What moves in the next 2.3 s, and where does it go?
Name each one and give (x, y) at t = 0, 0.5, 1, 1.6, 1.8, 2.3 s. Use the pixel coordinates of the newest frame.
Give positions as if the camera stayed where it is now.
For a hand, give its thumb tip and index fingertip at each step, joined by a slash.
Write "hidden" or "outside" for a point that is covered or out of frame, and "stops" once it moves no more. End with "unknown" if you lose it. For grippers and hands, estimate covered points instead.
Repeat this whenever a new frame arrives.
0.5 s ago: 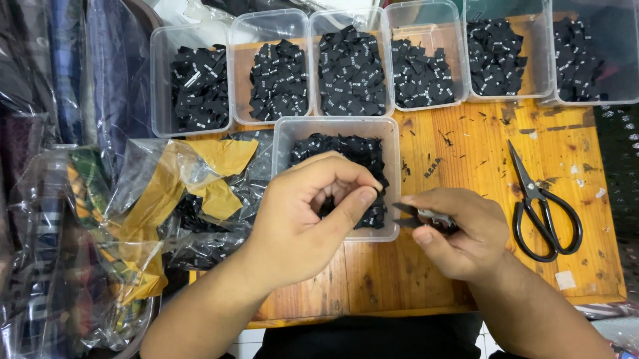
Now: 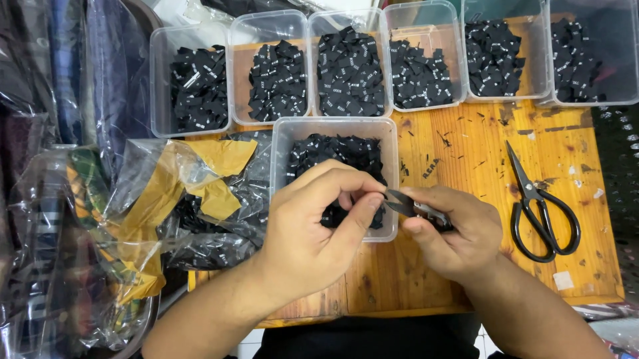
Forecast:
left hand: (375, 195)/(378, 191) (378, 199)/(381, 196) (380, 200)/(383, 197) (387, 206)/(389, 198) (385, 207)/(387, 206) (387, 209)/(386, 209)

